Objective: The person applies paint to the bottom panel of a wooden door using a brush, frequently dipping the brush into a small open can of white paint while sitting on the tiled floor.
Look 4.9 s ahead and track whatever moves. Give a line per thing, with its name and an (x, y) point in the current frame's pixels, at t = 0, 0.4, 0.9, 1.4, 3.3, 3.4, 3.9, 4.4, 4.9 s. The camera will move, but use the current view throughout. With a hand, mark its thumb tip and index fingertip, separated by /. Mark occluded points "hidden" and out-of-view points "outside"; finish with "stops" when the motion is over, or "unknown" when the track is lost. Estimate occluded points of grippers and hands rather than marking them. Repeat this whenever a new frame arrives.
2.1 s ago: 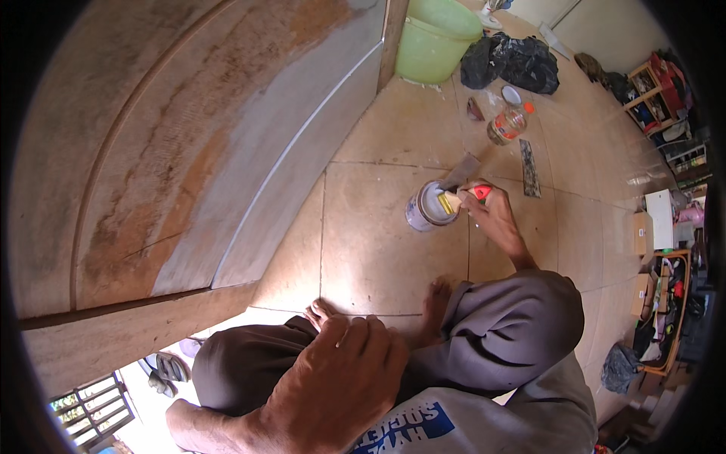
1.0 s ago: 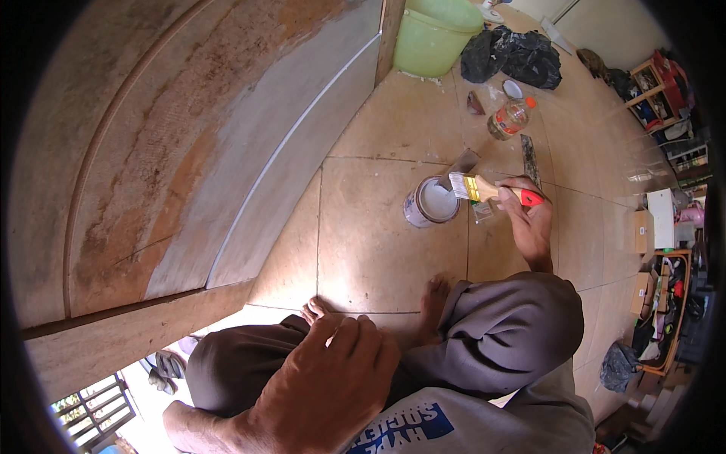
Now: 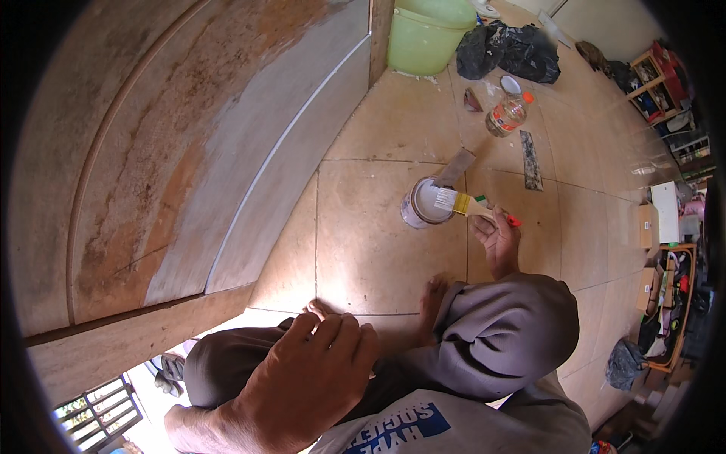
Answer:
wooden paintbrush with red-tipped handle: (474, 208) (472, 214) (470, 218) (473, 151) (376, 38) (387, 29) outside outside outside
left hand: (368, 377)/(367, 333) (369, 379)/(369, 331) (372, 384)/(375, 334) (355, 368)/(363, 344) (349, 367)/(349, 334) (350, 367)/(349, 334) (349, 369)/(347, 330) (348, 365)/(354, 347) (341, 361)/(357, 349)
right hand: (500, 208)/(489, 205) (494, 218)/(484, 216) (493, 222)/(482, 221) (509, 163)/(494, 149) (382, 53)/(381, 36) (390, 47)/(390, 31) (396, 17)/(399, 2) (383, 3)/outside outside

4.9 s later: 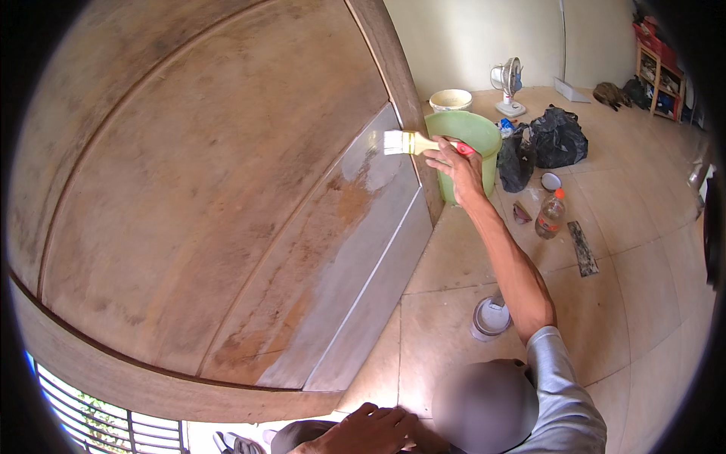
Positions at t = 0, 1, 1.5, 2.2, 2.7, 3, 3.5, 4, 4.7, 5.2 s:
wooden paintbrush with red-tipped handle: (424, 144) (392, 222) (392, 198) (394, 233) (410, 207) (425, 182) (414, 221) (433, 167) (413, 147) (414, 123)
right hand: (441, 143)/(434, 140) (409, 224)/(401, 207) (405, 210)/(400, 191) (414, 229)/(406, 217) (422, 215)/(417, 202) (438, 186)/(432, 179) (428, 228)/(421, 212) (438, 160)/(437, 159) (431, 150)/(423, 144) (426, 135)/(422, 122)

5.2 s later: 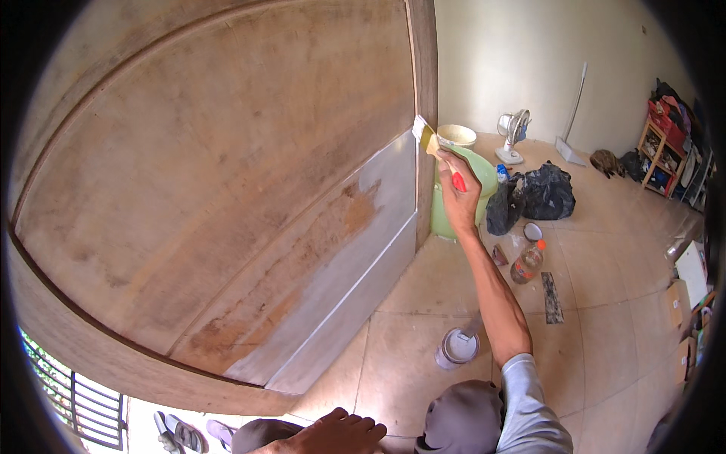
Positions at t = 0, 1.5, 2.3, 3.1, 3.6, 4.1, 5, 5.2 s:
wooden paintbrush with red-tipped handle: (437, 151) (427, 202) (430, 194) (426, 226) (428, 227) (428, 228) (430, 206) (429, 181)
right hand: (445, 164)/(444, 151) (434, 222)/(432, 201) (433, 222)/(434, 198) (435, 248)/(431, 223) (435, 234)/(432, 224) (434, 235)/(430, 223) (434, 214)/(431, 202) (434, 198)/(431, 180)

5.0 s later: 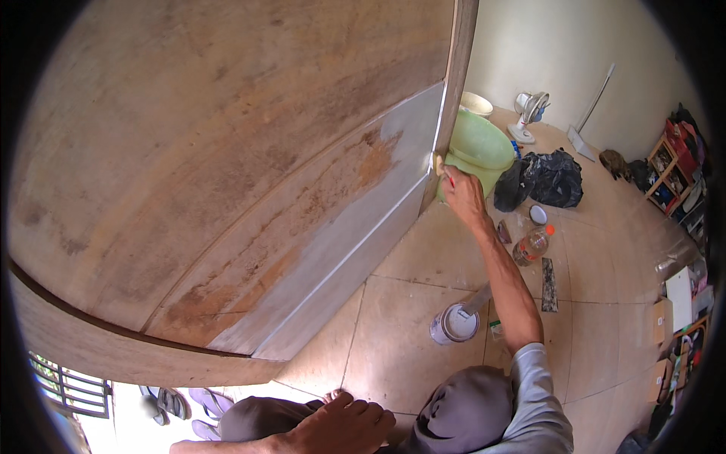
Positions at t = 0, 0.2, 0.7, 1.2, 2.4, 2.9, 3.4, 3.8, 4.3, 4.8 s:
wooden paintbrush with red-tipped handle: (442, 170) (447, 143) (441, 169) (462, 81) (456, 103) (437, 179) (475, 74) (457, 107) (439, 186) (474, 182)
right hand: (446, 179)/(444, 166) (450, 162)/(450, 142) (445, 177)/(444, 168) (470, 99)/(469, 82) (464, 133)/(462, 105) (443, 201)/(440, 177) (485, 82)/(477, 67) (466, 139)/(464, 109) (443, 206)/(441, 185) (486, 188)/(479, 183)

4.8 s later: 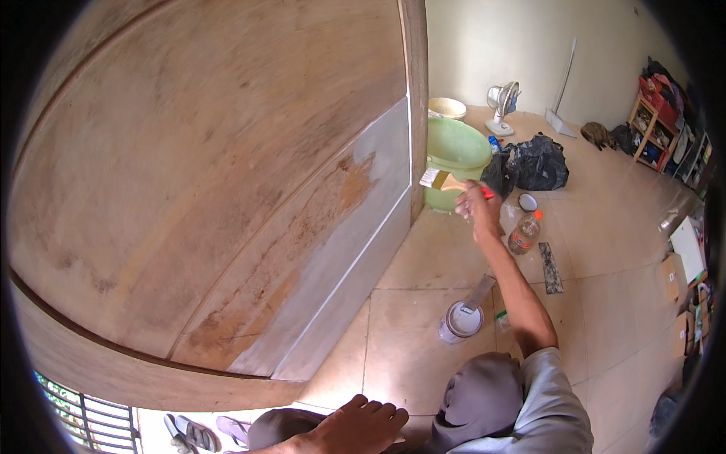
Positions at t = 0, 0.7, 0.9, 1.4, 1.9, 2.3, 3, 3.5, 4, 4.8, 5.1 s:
wooden paintbrush with red-tipped handle: (455, 184) (490, 251) (502, 298) (500, 325) (477, 312) (494, 316) (497, 330) (496, 333) (473, 223) (415, 130) (431, 144)
left hand: (394, 435)/(396, 418) (395, 437)/(401, 413) (396, 439)/(402, 410) (399, 437)/(405, 403) (401, 437)/(405, 403) (402, 437)/(404, 403) (398, 431)/(403, 400) (393, 428)/(395, 401) (395, 426)/(396, 406) (392, 420)/(393, 418) (396, 435)/(392, 416)
right hand: (467, 187)/(460, 184) (519, 249)/(504, 246) (522, 300)/(511, 295) (510, 327)/(509, 323) (478, 310)/(479, 311) (499, 312)/(499, 313) (517, 327)/(504, 334) (512, 331)/(505, 335) (505, 228)/(490, 221) (437, 122)/(425, 126) (453, 139)/(445, 140)

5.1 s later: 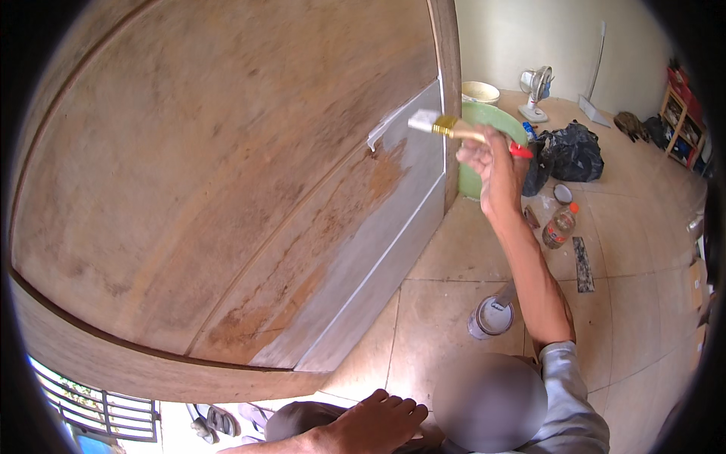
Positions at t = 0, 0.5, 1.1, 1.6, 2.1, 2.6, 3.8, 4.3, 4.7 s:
wooden paintbrush with red-tipped handle: (465, 131) (422, 160) (460, 127) (443, 115) (473, 101) (466, 101) (476, 90) (473, 92) (487, 87)
left hand: (414, 436)/(412, 416) (412, 424)/(414, 419) (414, 436)/(416, 414) (412, 429)/(417, 420) stops
right hand: (489, 126)/(479, 126) (455, 142)/(440, 147) (482, 120)/(469, 123) (466, 98)/(455, 111) (490, 99)/(481, 101) (482, 95)/(474, 98) (485, 83)/(481, 84) (490, 79)/(479, 85) (504, 80)/(495, 86)

